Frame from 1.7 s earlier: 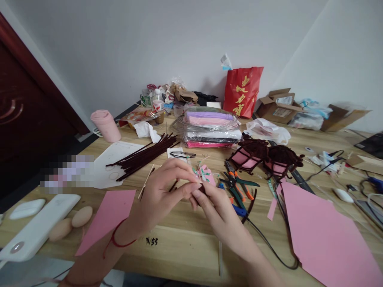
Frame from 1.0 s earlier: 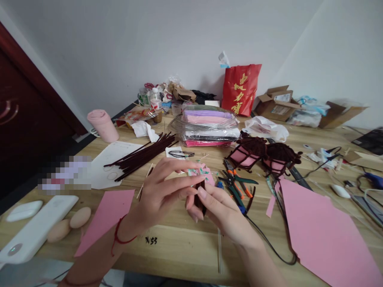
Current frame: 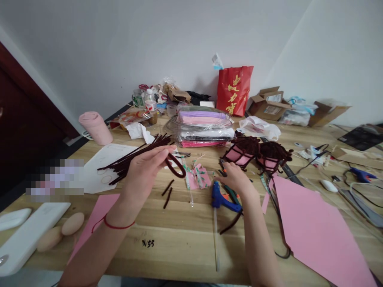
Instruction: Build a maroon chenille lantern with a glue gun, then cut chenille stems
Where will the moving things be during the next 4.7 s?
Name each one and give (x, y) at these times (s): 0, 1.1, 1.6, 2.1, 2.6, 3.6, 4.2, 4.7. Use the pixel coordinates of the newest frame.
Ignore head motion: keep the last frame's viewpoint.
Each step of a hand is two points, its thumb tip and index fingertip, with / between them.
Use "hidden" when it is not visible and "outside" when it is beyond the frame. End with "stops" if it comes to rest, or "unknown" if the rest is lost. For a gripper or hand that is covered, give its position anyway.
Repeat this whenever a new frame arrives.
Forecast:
short maroon chenille stem: (175, 166) (172, 172) (176, 178) (176, 177) (177, 176) (167, 160) (174, 165) (178, 165)
green-handled wire cutters: (227, 182) (201, 181) (191, 195) (189, 192) (186, 192) (222, 173) (228, 180) (227, 179)
left hand: (170, 151)/(173, 151) (170, 150)/(171, 156) (179, 157)/(182, 162) (182, 157)/(183, 163) (180, 156)/(183, 161) (169, 146)/(167, 148) (173, 149)/(170, 150) (173, 150)/(173, 152)
right hand: (216, 180)/(220, 168) (206, 191)/(193, 170) (200, 201)/(184, 178) (196, 199)/(182, 176) (193, 200)/(182, 175) (222, 184)/(223, 173) (221, 175)/(223, 169) (188, 176)/(184, 179)

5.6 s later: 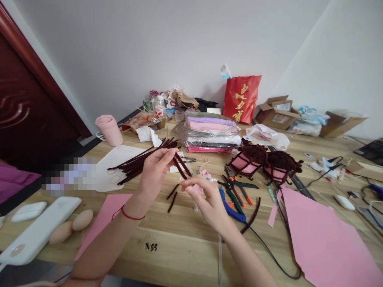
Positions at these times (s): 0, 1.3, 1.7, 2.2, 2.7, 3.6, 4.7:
short maroon chenille stem: (182, 166) (178, 190) (178, 205) (181, 208) stops
long maroon chenille stem: hidden hidden hidden (144, 150) (143, 151) (214, 174) (194, 181)
left hand: (179, 152)/(177, 153) (188, 175)/(186, 177) (151, 162)/(149, 158) (138, 154)/(137, 154) (136, 155)/(136, 152) (196, 184)/(205, 183) (182, 166)/(180, 160)
right hand: (187, 187)/(183, 188) (179, 188)/(181, 198) (177, 206)/(178, 200) (189, 189)/(191, 187) (190, 188)/(192, 189) (236, 158)/(229, 158) unknown

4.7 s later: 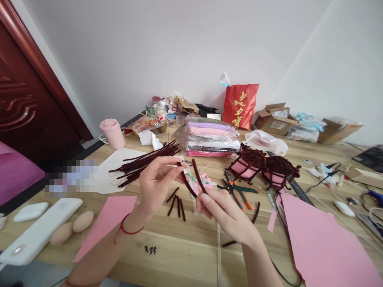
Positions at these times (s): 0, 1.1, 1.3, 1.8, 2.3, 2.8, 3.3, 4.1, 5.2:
green-handled wire cutters: (235, 189) (235, 189) (235, 189) (235, 189) (235, 189) (235, 189) (232, 189) (235, 186) (212, 185)
long maroon chenille stem: (194, 182) (188, 203) (196, 205) (199, 204) (182, 182) (143, 157) (144, 154) (164, 159) (174, 171)
left hand: (183, 167)/(182, 162) (195, 180)/(196, 176) (199, 185)/(198, 170) (203, 190)/(203, 190) (178, 161)/(175, 165) (125, 134)/(122, 138) (121, 132)/(123, 137) (141, 138)/(141, 138) (161, 144)/(158, 149)

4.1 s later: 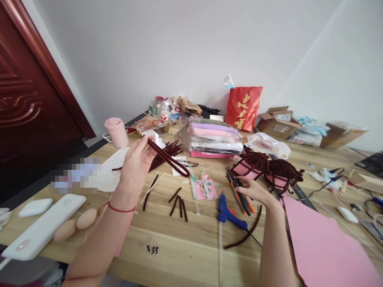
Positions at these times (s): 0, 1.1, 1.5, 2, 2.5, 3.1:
green-handled wire cutters: (238, 187) (220, 186) (219, 186) (259, 228) (195, 193) (195, 202)
long maroon chenille stem: (169, 159) (179, 171) (180, 170) (152, 149) (173, 163) (185, 173)
left hand: (147, 137)/(148, 137) (167, 144)/(163, 149) (168, 144)/(164, 149) (149, 136)/(148, 138) (163, 141)/(162, 143) (188, 149)/(185, 152)
right hand: (237, 188)/(234, 180) (229, 211)/(205, 188) (230, 208)/(198, 180) (242, 262)/(216, 220) (197, 209)/(185, 183) (194, 212)/(187, 191)

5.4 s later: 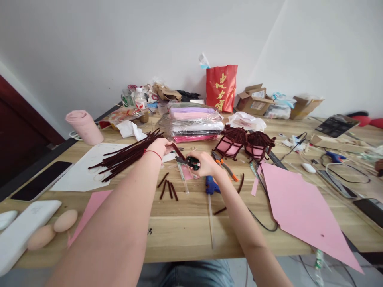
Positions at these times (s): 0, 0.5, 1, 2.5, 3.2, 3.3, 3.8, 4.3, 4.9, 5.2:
green-handled wire cutters: (191, 163) (228, 149) (224, 163) (226, 155) stops
long maroon chenille stem: hidden hidden hidden (181, 148) (186, 145) (186, 145) (183, 142) (185, 144) (188, 141) (188, 140)
right hand: (193, 169)/(186, 162) (224, 159)/(217, 147) (222, 157)/(225, 153) (185, 160)/(187, 162) (191, 158)/(195, 163) (191, 158)/(194, 162) (192, 157)/(194, 155) (193, 157)/(197, 158) (198, 149)/(196, 143) (199, 149)/(195, 141)

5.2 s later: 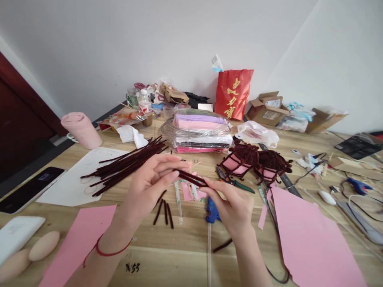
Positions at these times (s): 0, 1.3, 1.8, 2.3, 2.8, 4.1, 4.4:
long maroon chenille stem: (191, 179) (182, 191) (188, 185) (189, 190) (188, 182) (191, 188) (192, 183)
left hand: (180, 172)/(179, 162) (169, 182)/(155, 161) (168, 182)/(161, 167) (164, 181)/(156, 186) (172, 184)/(173, 173) (190, 185)/(192, 185) (186, 187)/(189, 187)
right hand: (204, 189)/(200, 182) (192, 197)/(193, 200) (199, 188)/(202, 188) (203, 193)/(205, 196) (204, 187)/(205, 187) (196, 186)/(194, 180) (195, 185)/(196, 183)

